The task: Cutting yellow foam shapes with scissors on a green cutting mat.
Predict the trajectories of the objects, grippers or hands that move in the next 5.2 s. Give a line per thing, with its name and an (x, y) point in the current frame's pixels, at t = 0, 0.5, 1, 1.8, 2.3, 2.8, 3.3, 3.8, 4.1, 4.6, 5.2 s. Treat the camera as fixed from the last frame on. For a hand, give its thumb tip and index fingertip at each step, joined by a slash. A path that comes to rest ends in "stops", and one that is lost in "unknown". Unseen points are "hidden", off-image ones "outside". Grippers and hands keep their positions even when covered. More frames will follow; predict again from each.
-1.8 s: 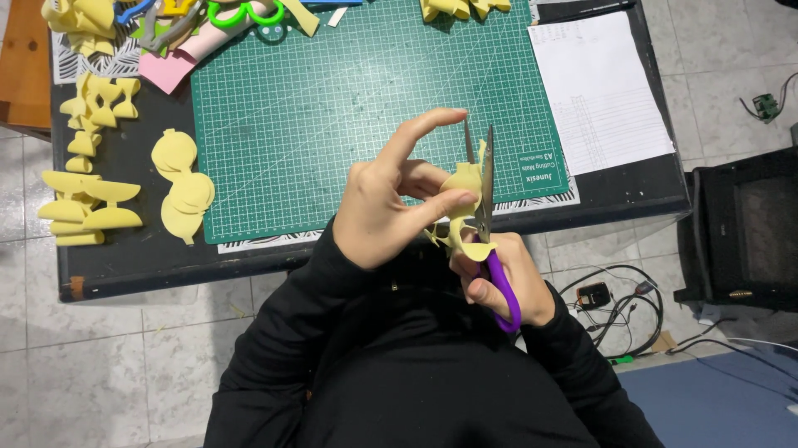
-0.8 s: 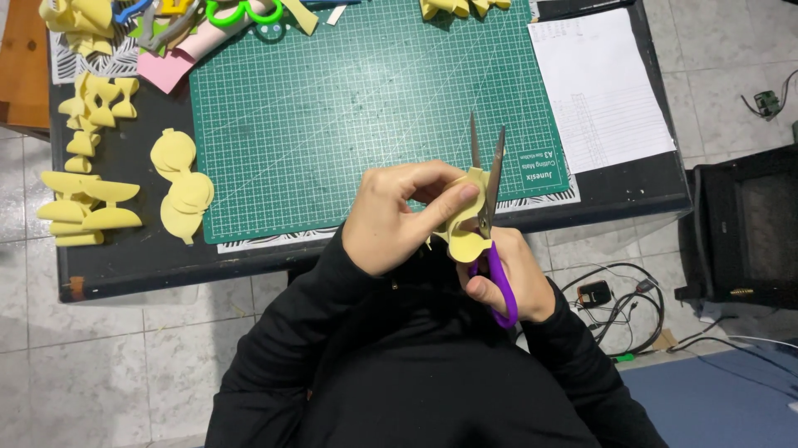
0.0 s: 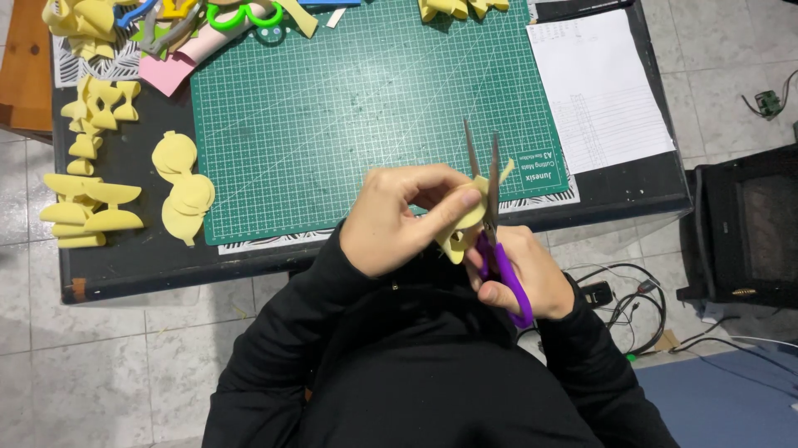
purple-handled scissors: (491, 230) (494, 230) (496, 224) (486, 210) (460, 169) (452, 166) (450, 166) (440, 159) (437, 159) (439, 157) (517, 143)
yellow foam bow cutout with rounded lobes: (466, 217) (464, 218) (464, 218) (473, 213) (448, 175) (442, 172) (442, 173) (294, 156) (174, 170) (177, 183) (177, 183)
yellow foam sheet piece: hidden hidden hidden (444, 254) (427, 223) (420, 222) (420, 221) (409, 185) (407, 189) (404, 188) (431, 187)
left hand: (475, 193)/(480, 199) (470, 195)/(474, 201) (469, 191)/(472, 193) (477, 181)/(479, 184) (448, 144)/(455, 150) (440, 143)/(445, 148) (439, 146)/(444, 150) (269, 132)/(275, 123) (138, 138)/(129, 140) (355, 241)/(336, 253) (440, 244)/(415, 208)
right hand: (473, 297)/(485, 278) (478, 297)/(495, 272) (478, 294)/(500, 273) (458, 277)/(460, 270) (419, 209)/(438, 223) (412, 205)/(428, 220) (415, 206)/(428, 222) (409, 188)/(411, 201) (410, 187)/(412, 201) (422, 169)/(429, 202) (510, 157)/(488, 180)

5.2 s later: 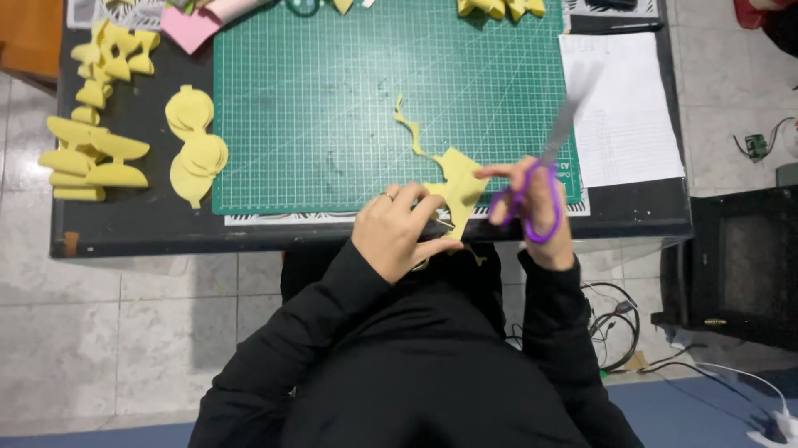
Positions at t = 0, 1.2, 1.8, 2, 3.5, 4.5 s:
purple-handled scissors: (551, 152) (573, 171) (532, 209) (510, 256) (497, 230) (502, 227)
yellow foam sheet piece: (458, 184) (464, 182) (450, 168) (451, 167) (468, 195) (473, 201)
left hand: (458, 242)/(439, 203) (470, 196)/(468, 185) (468, 172)/(462, 166) (475, 171)/(469, 166) (498, 203)/(488, 200) (505, 208)/(500, 204)
right hand: (544, 164)/(515, 185) (502, 198)/(530, 206) (483, 243)/(499, 247) (467, 298)/(485, 284) (456, 278)/(470, 279) (460, 268)/(474, 277)

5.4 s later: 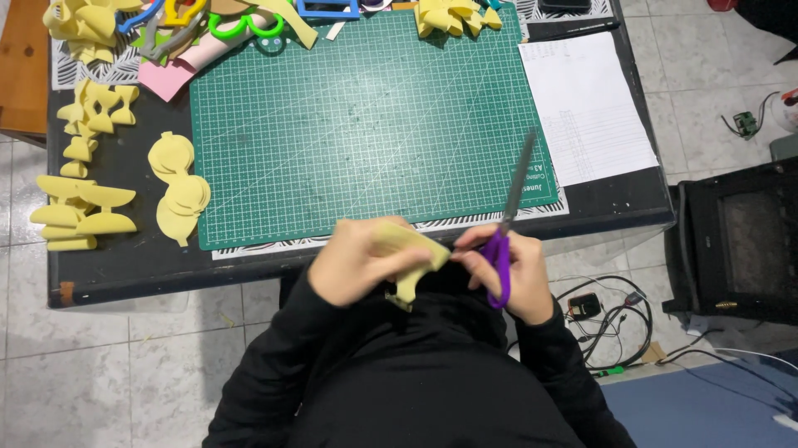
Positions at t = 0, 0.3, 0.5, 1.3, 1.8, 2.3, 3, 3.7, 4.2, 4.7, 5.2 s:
purple-handled scissors: (506, 223) (488, 226) (485, 227) (489, 214) (496, 205) (506, 201) (447, 251) (448, 248) (450, 252) stops
yellow foam sheet piece: (411, 251) (421, 259) (423, 252) (407, 236) (409, 218) (411, 210) (405, 185) (411, 189) (413, 192) stops
left hand: (430, 259)/(425, 247) (448, 276)/(424, 235) (450, 267)/(434, 192) (432, 273)/(414, 201) (427, 243)/(413, 241) (435, 231)/(390, 261) (420, 210)/(417, 202) (426, 214)/(424, 208) (429, 218)/(428, 212) stops
right hand: (458, 254)/(459, 242) (461, 267)/(453, 266) (451, 268)/(454, 263) (437, 256)/(441, 253) (440, 239)/(446, 235) (450, 236)/(455, 232) (425, 312)/(435, 290) (425, 308)/(435, 289) (424, 312)/(437, 293) (425, 312)/(443, 298) (424, 310)/(448, 302)

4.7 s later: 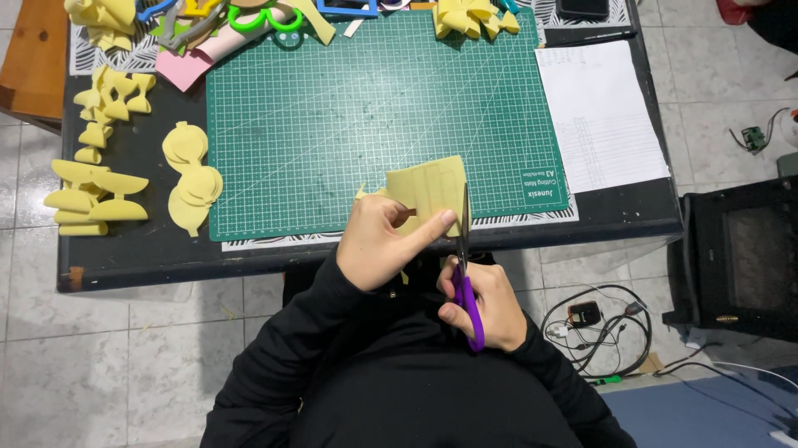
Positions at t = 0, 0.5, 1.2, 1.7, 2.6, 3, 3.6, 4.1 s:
purple-handled scissors: (463, 255) (465, 255) (469, 254) (467, 255) (472, 253) (466, 251) (474, 250) (478, 250)
yellow foam sheet piece: (428, 193) (431, 193) (437, 202) (439, 202) (443, 210) (439, 212) (447, 224) (451, 225)
left hand: (444, 219)/(440, 213) (447, 221)/(444, 214) (462, 224)/(455, 234) (456, 207)/(450, 203) (460, 215)/(457, 212) (455, 207)/(447, 206) (462, 218)/(453, 223) (464, 218)/(453, 224)

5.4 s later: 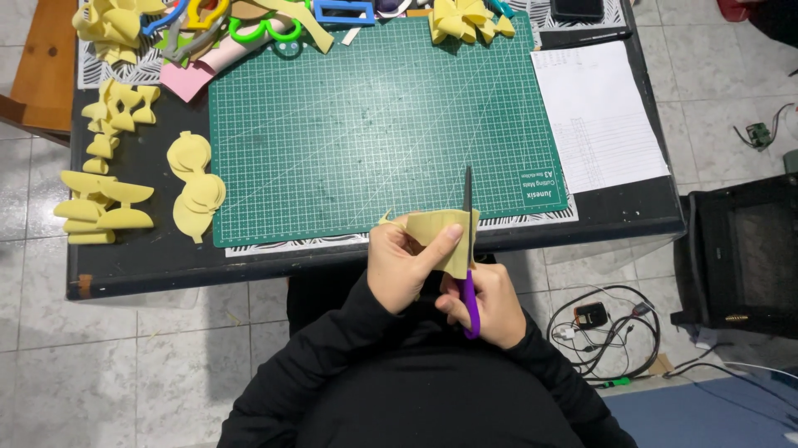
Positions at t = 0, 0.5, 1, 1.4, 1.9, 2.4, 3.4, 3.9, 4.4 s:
purple-handled scissors: (469, 251) (526, 258) (481, 217) (494, 187) (528, 177) (524, 193) (462, 247) (467, 252) (470, 256)
yellow foam sheet piece: (441, 238) (427, 250) (386, 204) (418, 233) (445, 196) (427, 195) (436, 187) (441, 190) (444, 192)
thin yellow foam strip: (475, 227) (458, 232) (437, 217) (432, 316) stops
left hand: (460, 232)/(453, 236) (445, 261)/(435, 248) (402, 223)/(394, 166) (432, 256)/(444, 174) (408, 185)/(400, 188) (438, 220)/(434, 217) (451, 213)/(447, 209) (456, 217)/(451, 211) (458, 220)/(456, 212)
right hand: (435, 303)/(458, 309) (485, 314)/(484, 306) (452, 243)/(464, 226) (447, 231)/(461, 226) (466, 212)/(497, 214) (463, 215)/(491, 222) (441, 307)/(448, 290) (443, 309)/(453, 295) (442, 311)/(458, 302)

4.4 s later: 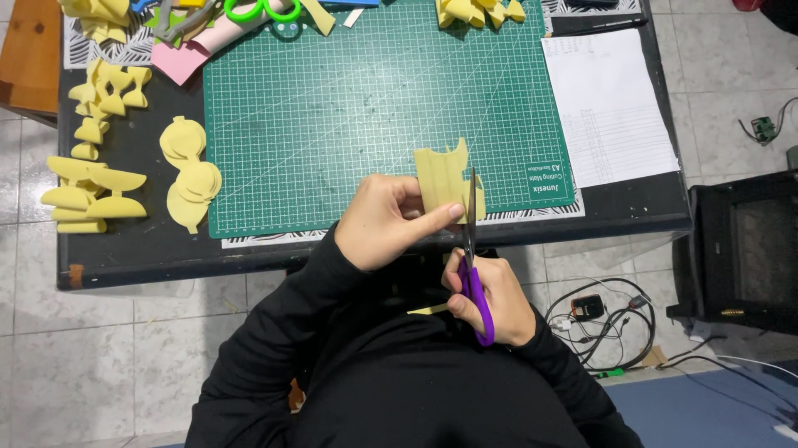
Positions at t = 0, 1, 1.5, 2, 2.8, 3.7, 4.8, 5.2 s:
yellow foam sheet piece: (444, 183) (448, 191) (455, 202) (461, 206) (459, 205) (464, 218) (463, 230) (463, 229)
left hand: (458, 212)/(457, 204) (457, 205)/(454, 197) (464, 213)/(462, 204) (467, 218)/(465, 208) (469, 216)/(466, 204) (473, 215)/(474, 208) stops
right hand: (441, 306)/(456, 295) (440, 308)/(460, 307) (446, 307)/(464, 296) (451, 316)/(466, 297) (446, 305)/(471, 303) (448, 305)/(467, 296) stops

